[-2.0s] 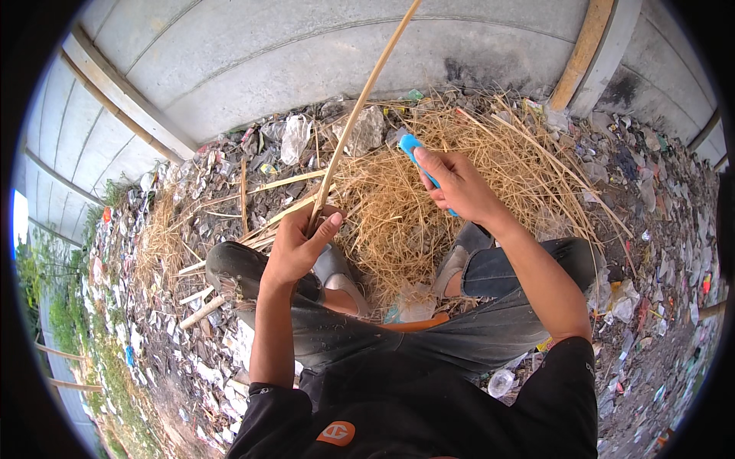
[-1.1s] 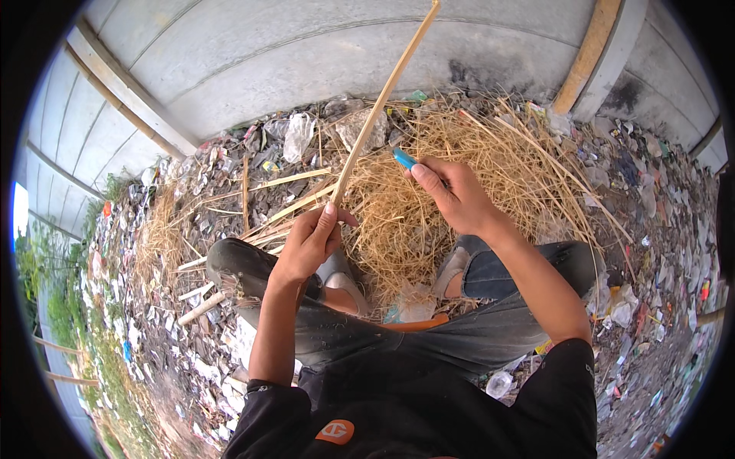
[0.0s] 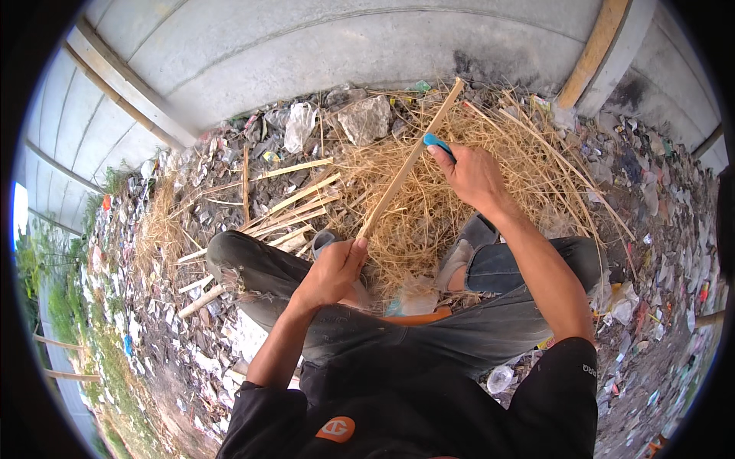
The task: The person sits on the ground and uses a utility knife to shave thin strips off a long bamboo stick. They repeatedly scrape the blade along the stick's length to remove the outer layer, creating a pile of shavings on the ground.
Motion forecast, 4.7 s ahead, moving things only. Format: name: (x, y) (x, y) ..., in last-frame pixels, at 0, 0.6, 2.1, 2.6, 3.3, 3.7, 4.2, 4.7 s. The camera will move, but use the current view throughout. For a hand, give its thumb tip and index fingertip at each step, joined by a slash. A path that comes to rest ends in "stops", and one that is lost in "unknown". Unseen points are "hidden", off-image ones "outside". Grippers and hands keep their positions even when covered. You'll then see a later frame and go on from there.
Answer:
long flat bamboo strip: (400, 178) (358, 185) (366, 198) (348, 200) (369, 213) (349, 207) (388, 211) (388, 185)
blue utility knife: (440, 147) (462, 125) (421, 165) (490, 116) (440, 149) (501, 105) (473, 124) (426, 163)
left hand: (365, 237)/(356, 267) (323, 263)/(321, 292) (321, 271)/(315, 295) (296, 284)/(290, 306) (319, 283)/(308, 300) (299, 289)/(292, 312) (334, 283)/(325, 306) (347, 254)/(347, 265)
right hand: (425, 155)/(447, 177) (455, 125)/(472, 153) (412, 164)/(441, 188) (483, 115)/(494, 150) (442, 143)/(464, 172) (493, 104)/(495, 135) (448, 123)/(457, 147) (406, 167)/(432, 193)

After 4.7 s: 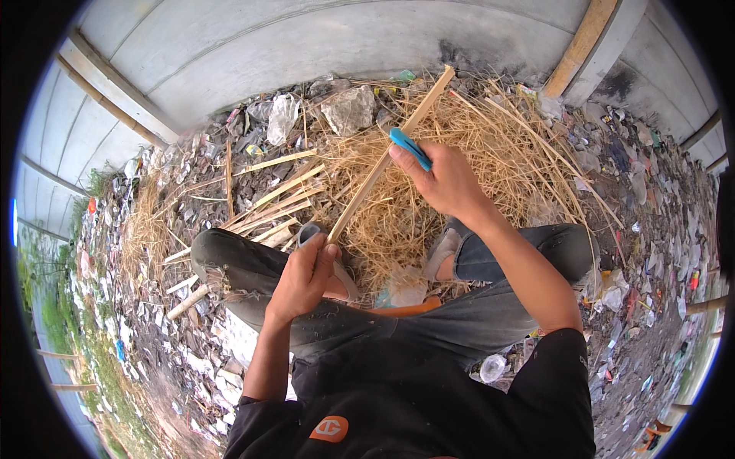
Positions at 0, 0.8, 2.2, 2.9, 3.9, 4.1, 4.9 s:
long flat bamboo strip: (373, 174) (370, 162) (372, 169) (364, 149) (367, 149) (367, 149) (374, 164)
blue utility knife: (412, 150) (378, 202) (376, 205) (371, 178) (375, 180) (373, 183) (364, 226)
left hand: (332, 247)/(333, 258) (333, 237)/(328, 245) (329, 251)/(324, 263) (326, 236)/(321, 248) (328, 235)/(323, 247) (327, 235)/(322, 245) (338, 241)/(332, 251)
right hand: (391, 155)/(418, 182) (361, 215)/(392, 216) (363, 215)/(398, 216) (381, 187)/(383, 199) (380, 194)/(388, 207) (378, 199)/(387, 209) (367, 218)/(394, 229)

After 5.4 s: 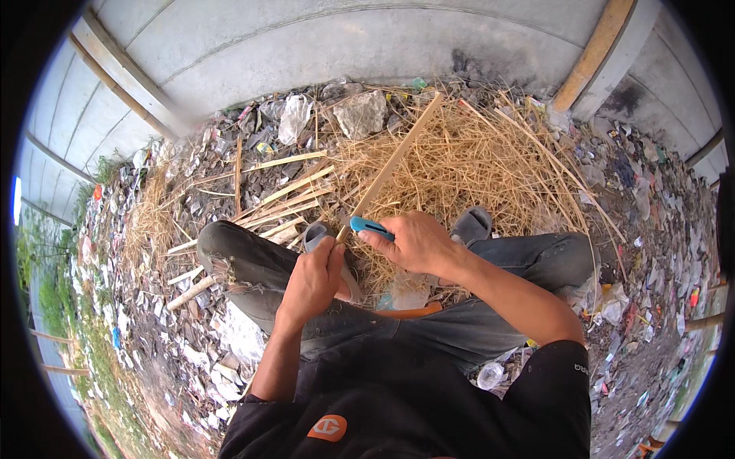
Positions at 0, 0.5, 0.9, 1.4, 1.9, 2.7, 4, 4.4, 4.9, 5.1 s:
long flat bamboo strip: (384, 176) (350, 187) (380, 204) (383, 183) (386, 165) (331, 175) (371, 151) (384, 202) (375, 173) (372, 171)
blue utility knife: (373, 229) (500, 115) (465, 113) (399, 185) (367, 234) (475, 107) (368, 221) (457, 133) (367, 221) (362, 214)
left hand: (342, 249)/(335, 255) (294, 285)/(286, 299) (325, 279)/(317, 286) (349, 250)/(342, 254) (346, 239)/(339, 244) (303, 260)/(298, 278) (334, 231)/(326, 234) (337, 259)/(330, 259) (342, 237)/(333, 239) (330, 237)/(321, 238)
right hand: (365, 232)/(393, 238) (494, 117)/(497, 149) (442, 114)/(436, 134) (383, 190)/(398, 207) (357, 242)/(385, 245) (470, 109)/(469, 136) (354, 226)/(381, 234) (433, 141)/(445, 178) (354, 228)/(384, 236) (359, 208)/(389, 220)

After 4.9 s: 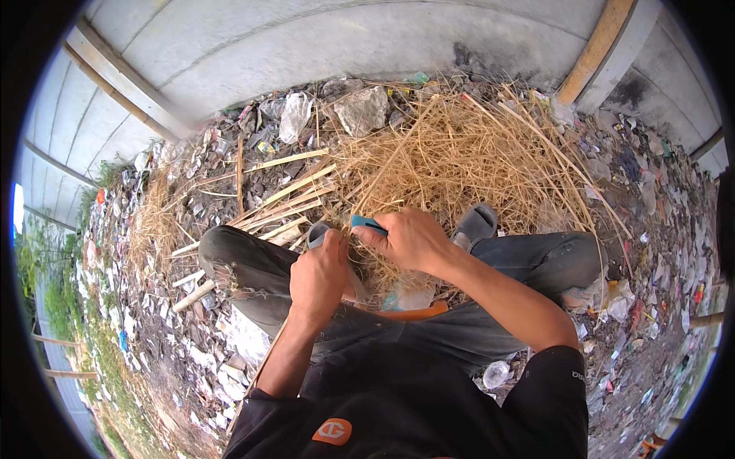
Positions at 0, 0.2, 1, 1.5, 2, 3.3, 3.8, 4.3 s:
long flat bamboo strip: (377, 176) (374, 173) (314, 180) (367, 126) (353, 122) (380, 125) (343, 138) (365, 111)
blue utility knife: (370, 225) (365, 217) (487, 125) (392, 201) (395, 207) (386, 218) (434, 161) (427, 173)
left hand: (344, 241)/(335, 243) (333, 242)/(324, 242) (281, 271)/(281, 279) (359, 203)/(350, 202) (335, 212)/(326, 220) (357, 219)/(351, 220) (319, 222)/(311, 224) (325, 186)/(333, 208)
right hand: (356, 233)/(388, 240) (362, 212)/(393, 223) (475, 123)/(485, 147) (381, 208)/(399, 206) (390, 214)/(412, 213) (383, 226)/(405, 220) (423, 168)/(448, 172) (404, 183)/(427, 190)

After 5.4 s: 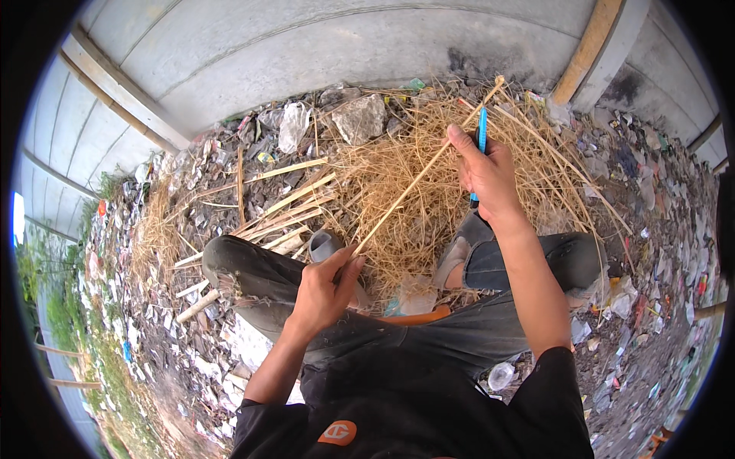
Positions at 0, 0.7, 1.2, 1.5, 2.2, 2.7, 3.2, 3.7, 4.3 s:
long flat bamboo strip: (411, 186) (410, 207) (386, 188) (390, 180) (409, 222) (91, 261) (239, 189) (415, 185) (434, 162)
blue utility knife: (481, 143) (490, 143) (388, 225) (375, 241) (429, 182) (467, 141) (426, 180) (463, 161) (445, 170)
left hand: (359, 262)/(356, 249) (343, 280)/(348, 313) (352, 256)/(365, 283) (356, 250)/(363, 272) (335, 307)/(333, 331) (79, 253)/(92, 241) (210, 203)/(227, 177) (369, 253)/(389, 250) (380, 252)/(375, 244)
right hand: (453, 129)/(451, 150) (460, 138)/(460, 152) (364, 245)/(387, 243) (364, 249)/(393, 252) (483, 129)/(487, 164) (451, 137)/(463, 170) (389, 194)/(402, 185) (432, 156)/(431, 177) (417, 172)/(425, 195)

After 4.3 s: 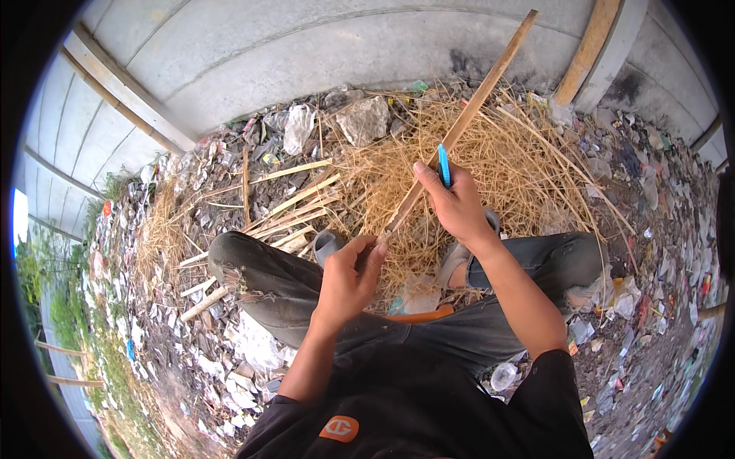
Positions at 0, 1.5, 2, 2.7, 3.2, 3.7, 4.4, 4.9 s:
long flat bamboo strip: (434, 161) (401, 167) (391, 149) (423, 217) (358, 192) (380, 126) (425, 206) (395, 216)
blue utility knife: (444, 169) (438, 162) (386, 213) (482, 148) (506, 131) (372, 209) (476, 145) (502, 127)
left hand: (382, 249)/(377, 242) (367, 253)/(366, 256) (363, 226)/(360, 234) (370, 306)/(366, 298) (320, 299)/(320, 295) (350, 221)/(346, 221) (377, 296)/(373, 288) (333, 330)/(333, 327)
right hand: (417, 170)/(426, 193) (440, 175)/(450, 182) (392, 220)/(403, 224) (478, 160)/(481, 168) (502, 139)/(509, 151) (377, 214)/(391, 221) (469, 157)/(475, 168) (493, 136)/(497, 150)

